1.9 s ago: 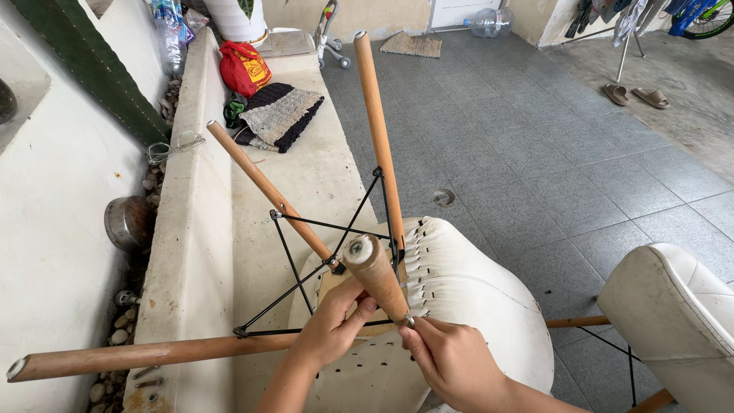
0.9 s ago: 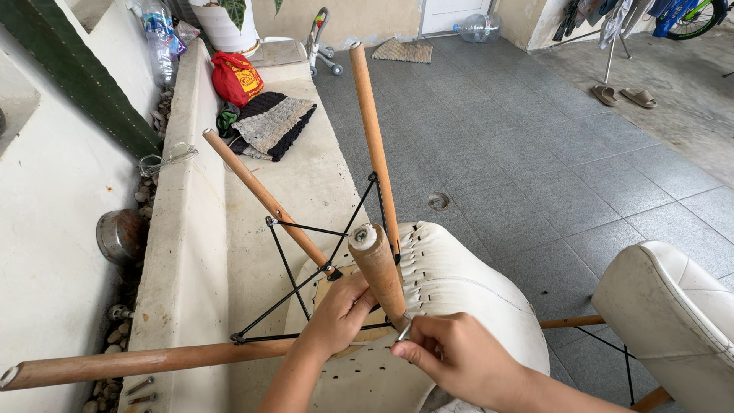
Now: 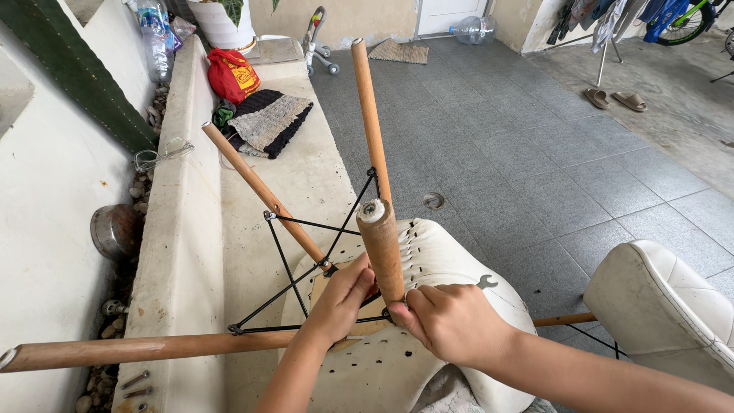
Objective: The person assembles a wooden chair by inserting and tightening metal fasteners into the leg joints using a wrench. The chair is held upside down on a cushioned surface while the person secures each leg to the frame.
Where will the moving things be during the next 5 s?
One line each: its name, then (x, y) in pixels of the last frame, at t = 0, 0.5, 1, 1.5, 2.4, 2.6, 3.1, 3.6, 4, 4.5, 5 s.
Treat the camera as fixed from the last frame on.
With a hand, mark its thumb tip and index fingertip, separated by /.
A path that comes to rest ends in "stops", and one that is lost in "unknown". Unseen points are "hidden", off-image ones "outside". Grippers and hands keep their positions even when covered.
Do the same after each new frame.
wooden chair leg: (383, 252) (415, 253) (415, 239) (421, 254) (395, 275) (381, 288) (366, 289) (361, 286) (371, 276) (415, 282) (434, 280)
silver hex key: (390, 313) (426, 298) (431, 289) (436, 302) (405, 313) (405, 324) (404, 330) stops
small open-ended wrench: (481, 287) hidden hidden hidden hidden hidden (489, 311) (469, 306) (454, 302) (385, 249) (378, 279)
small black nut: hidden (300, 280) outside outside outside stops
left hand: (370, 268)/(388, 256) (295, 288)/(300, 275) outside outside (372, 299)/(379, 295) (367, 308)/(368, 303) (370, 307)/(375, 298) (371, 309)/(373, 302) (388, 334)/(404, 334) (405, 338)/(405, 340) (402, 337)/(402, 341)
right hand: (394, 312)/(422, 315) (427, 297)/(441, 319) (429, 286)/(447, 304) (442, 299)/(442, 299) (409, 310)/(417, 324) (420, 298)/(410, 343) (414, 336)/(425, 327) (401, 337)/(402, 364) (430, 290)/(423, 272) (386, 231)/(372, 211) (392, 239)/(393, 239)

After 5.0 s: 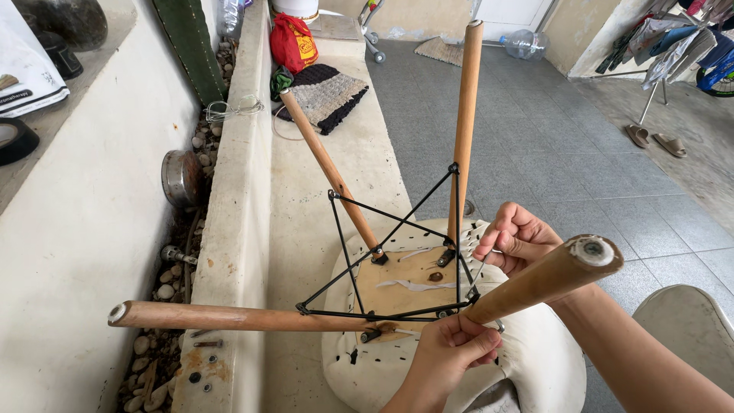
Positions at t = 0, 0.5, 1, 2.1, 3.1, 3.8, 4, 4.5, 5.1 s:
wooden chair leg: (537, 282) (543, 278) (551, 275) (557, 271) (553, 270) (523, 271) (519, 268) (422, 304) (388, 364)
silver hex key: (500, 327) (503, 324) (505, 323) (508, 320) (506, 319) (500, 320) (502, 319) (460, 328) (449, 355)
small open-ended wrench: (479, 271) (482, 272) (486, 272) (481, 282) (481, 283) (482, 282) (482, 258) (482, 258) (497, 266)
left hand: (493, 333)/(489, 338) (496, 332)/(494, 332) (498, 331)/(498, 330) (501, 330)/(500, 327) (498, 327)/(496, 329) (496, 325)/(495, 327) (495, 322)/(493, 326) (459, 336)/(458, 325) (454, 354)/(457, 335)
right hand: (502, 232)/(505, 233) (503, 237)/(510, 239) (508, 236)/(511, 237) (502, 285)/(482, 277) (502, 285)/(493, 277) (506, 289)/(477, 274) (507, 265)/(490, 250) (493, 246)/(496, 246) (501, 262)/(508, 254)

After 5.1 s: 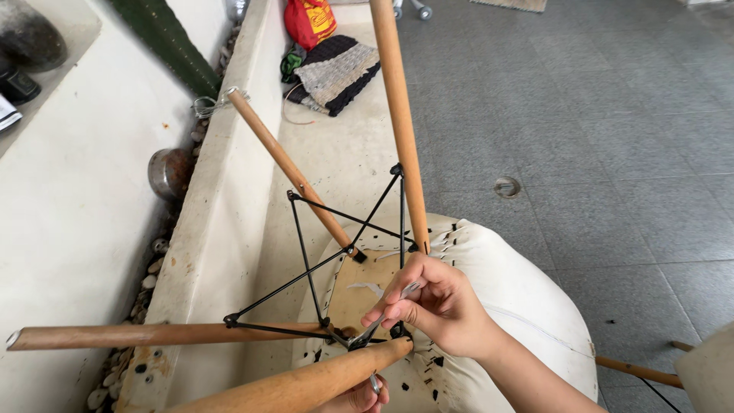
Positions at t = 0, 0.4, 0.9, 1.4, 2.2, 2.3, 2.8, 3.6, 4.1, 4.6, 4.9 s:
wooden chair leg: (304, 384) (348, 378) (353, 369) (316, 364) (323, 342) (325, 339) (319, 335) (317, 337) (334, 337) (334, 337) (328, 330)
silver hex key: (375, 384) (383, 386) (381, 383) (384, 360) (373, 370) (370, 370) (364, 368) (358, 384) (376, 382) (380, 376) (379, 365)
small open-ended wrench: (384, 313) (391, 313) (382, 316) (405, 301) (357, 332) (351, 334) (349, 333) (350, 343) (360, 337) (373, 326) (363, 324)
left hand: (375, 386)/(396, 361) (390, 345)/(385, 383) (395, 383)/(404, 343) (384, 376)/(396, 339) (373, 378)/(372, 395) (372, 375)/(367, 404) (363, 375)/(343, 406) (344, 386)/(372, 403) (364, 395)/(391, 390) (367, 394)/(390, 369) (375, 380)/(389, 365)
right hand: (392, 308)/(400, 301) (394, 311)/(401, 309) (383, 323)/(375, 319) (391, 315)/(393, 310) (387, 327)/(378, 329) (382, 333)/(371, 334) (372, 331)/(368, 334) (381, 339)/(372, 343) (385, 337)/(369, 336) (385, 324)/(376, 326) (370, 321)/(361, 320)

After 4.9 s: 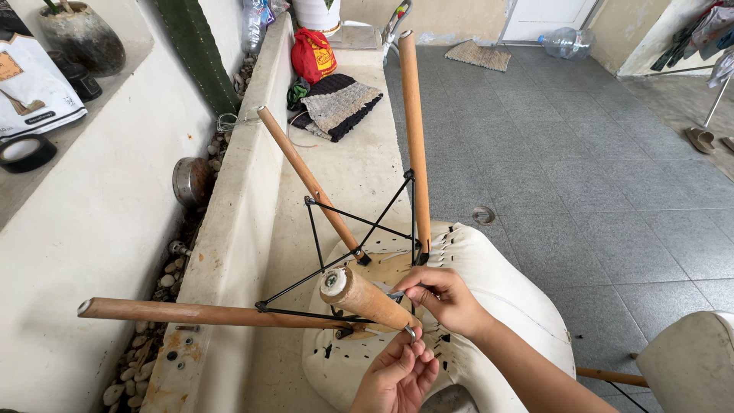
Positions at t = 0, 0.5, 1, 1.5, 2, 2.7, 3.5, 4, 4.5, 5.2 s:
wooden chair leg: (369, 301) (372, 298) (364, 286) (357, 299) (359, 292) (364, 292) (362, 283) (359, 281) (353, 290) (349, 289)
silver hex key: (412, 334) (411, 335) (408, 328) (406, 334) (409, 329) (422, 346) (394, 380) (415, 329) (411, 335) (410, 329)
small open-ended wrench: (399, 295) (418, 275) (429, 325) (416, 345) (409, 353) (450, 325) (411, 358) (357, 309) hidden hidden
left hand: (409, 347)/(421, 333) (406, 346)/(410, 341) (409, 341)/(391, 335) (392, 328)/(395, 304) (394, 327)/(396, 303) (380, 305)/(388, 293) (394, 346)/(391, 339) (379, 320)/(386, 300) (381, 311)/(390, 299) (378, 309)/(384, 294)
right hand: (405, 293)/(397, 292) (430, 278)/(427, 282) (408, 340)/(411, 341) (410, 348)/(414, 340) (426, 349)/(419, 334) (425, 342)/(428, 339) (404, 387)/(409, 377) (418, 341)/(422, 335) (416, 340)/(421, 341) (421, 323)/(418, 318)

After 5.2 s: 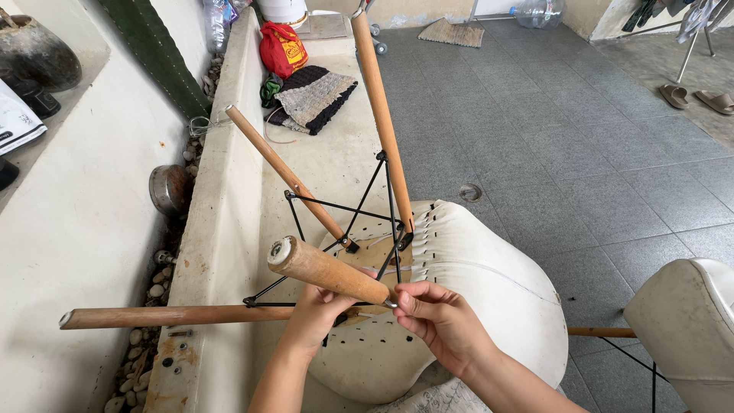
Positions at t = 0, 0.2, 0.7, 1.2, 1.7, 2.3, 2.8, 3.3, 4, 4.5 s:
silver hex key: (393, 304) (393, 306) (390, 308) (387, 311) (384, 315) (390, 297) (406, 286) (372, 322) (377, 322) (386, 300)
right hand: (403, 297)/(401, 293) (404, 297)/(404, 300) (393, 316)/(384, 313) (390, 338)/(370, 324) (387, 344)/(391, 332) (403, 307)/(396, 299) (398, 297)/(406, 298) (394, 326)/(380, 312) (378, 313)/(381, 324) (397, 304)/(396, 301)

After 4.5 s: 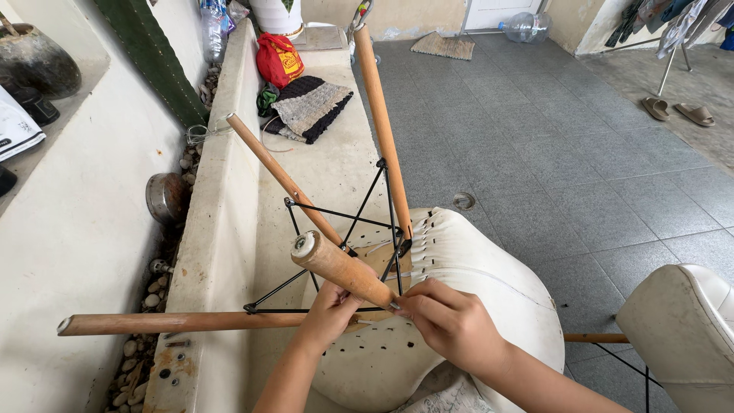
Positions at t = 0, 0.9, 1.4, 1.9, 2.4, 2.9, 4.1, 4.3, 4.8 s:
silver hex key: (396, 305) (393, 311) (392, 314) (395, 304) (411, 298) (383, 322) (395, 302) (412, 291) (382, 322)
left hand: (369, 288)/(373, 282) (373, 281)/(376, 291) (370, 277)/(372, 286) (371, 276)/(373, 289) (373, 276)/(369, 297) (372, 274)/(372, 287) (364, 284)/(367, 276) (366, 282)/(363, 273) (373, 265)/(373, 277)
right hand: (406, 309)/(405, 305) (404, 329)/(393, 317) (387, 325)/(393, 323) (406, 305)/(405, 305) (403, 302)/(407, 305) (390, 334)/(382, 324) (404, 301)/(407, 301) (401, 304)/(418, 289) (390, 319)/(390, 314)

